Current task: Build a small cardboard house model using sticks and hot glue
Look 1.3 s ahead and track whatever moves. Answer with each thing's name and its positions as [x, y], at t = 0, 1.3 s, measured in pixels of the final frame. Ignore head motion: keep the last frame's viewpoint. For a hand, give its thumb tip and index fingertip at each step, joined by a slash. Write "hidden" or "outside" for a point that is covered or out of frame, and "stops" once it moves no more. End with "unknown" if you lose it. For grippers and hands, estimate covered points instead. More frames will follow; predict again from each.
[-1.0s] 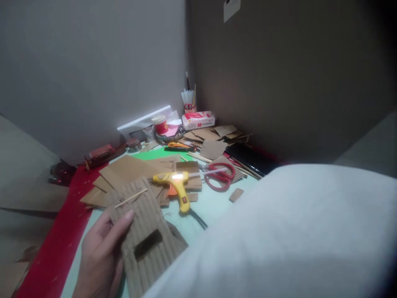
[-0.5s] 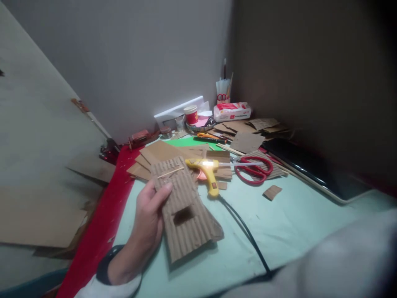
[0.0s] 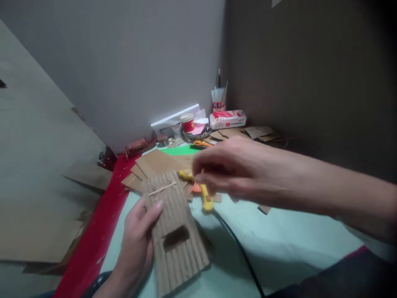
corrugated cardboard panel with window cutouts: [174, 230] [166, 211]
yellow hot glue gun: [202, 190] [203, 181]
left hand: [167, 196]/[165, 189] [157, 192]/[163, 188]

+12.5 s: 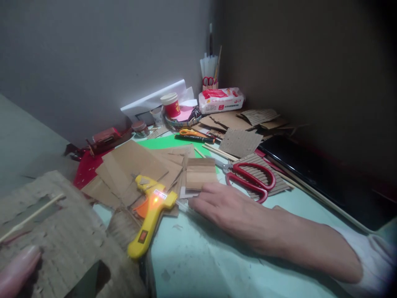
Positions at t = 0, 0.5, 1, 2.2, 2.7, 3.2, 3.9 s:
corrugated cardboard panel with window cutouts: hidden hidden outside outside outside [97, 294] outside
short wooden stick: hidden [121, 267] [121, 267] hidden hidden [44, 250] [34, 270]
right hand: [210, 216]/[201, 221] [227, 195]/[213, 200] [214, 200]/[214, 207] outside unknown

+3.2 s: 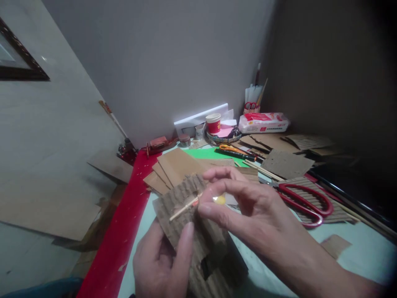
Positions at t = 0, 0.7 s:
corrugated cardboard panel with window cutouts: [200, 240] [203, 249]
short wooden stick: [200, 196] [194, 205]
right hand: [200, 201]/[200, 213] [192, 209]/[195, 218]

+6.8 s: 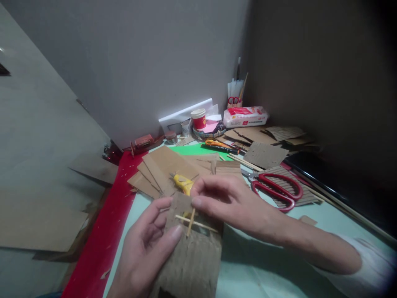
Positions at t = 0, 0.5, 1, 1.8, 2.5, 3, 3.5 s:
corrugated cardboard panel with window cutouts: [191, 257] [183, 218] [200, 170] [201, 183] [208, 185] [214, 178] [204, 172]
short wooden stick: [191, 222] [207, 177] [231, 149] [220, 210] [228, 221] [229, 212] [220, 199]
right hand: [189, 207]/[196, 209] [214, 158]/[218, 170] [245, 135]/[241, 148] [227, 201]/[208, 191] [216, 204]/[207, 199] [220, 194]/[219, 201] [234, 178]/[219, 180]

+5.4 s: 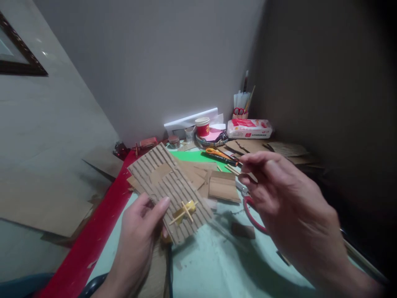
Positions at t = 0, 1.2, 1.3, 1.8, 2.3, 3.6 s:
corrugated cardboard panel with window cutouts: [170, 193] [168, 190] [167, 191] [150, 189] hidden [147, 179]
short wooden stick: [187, 213] [187, 217] [187, 218] [155, 218] hidden [164, 205]
left hand: [171, 196]/[168, 200] [171, 196]/[166, 196] [171, 196]/[166, 198] [144, 187]/[149, 182] unknown
right hand: [260, 163]/[248, 163] [200, 213]/[215, 229] [201, 212]/[217, 229] [255, 159]/[263, 165] [356, 131]/[360, 167] [262, 183]/[267, 204]

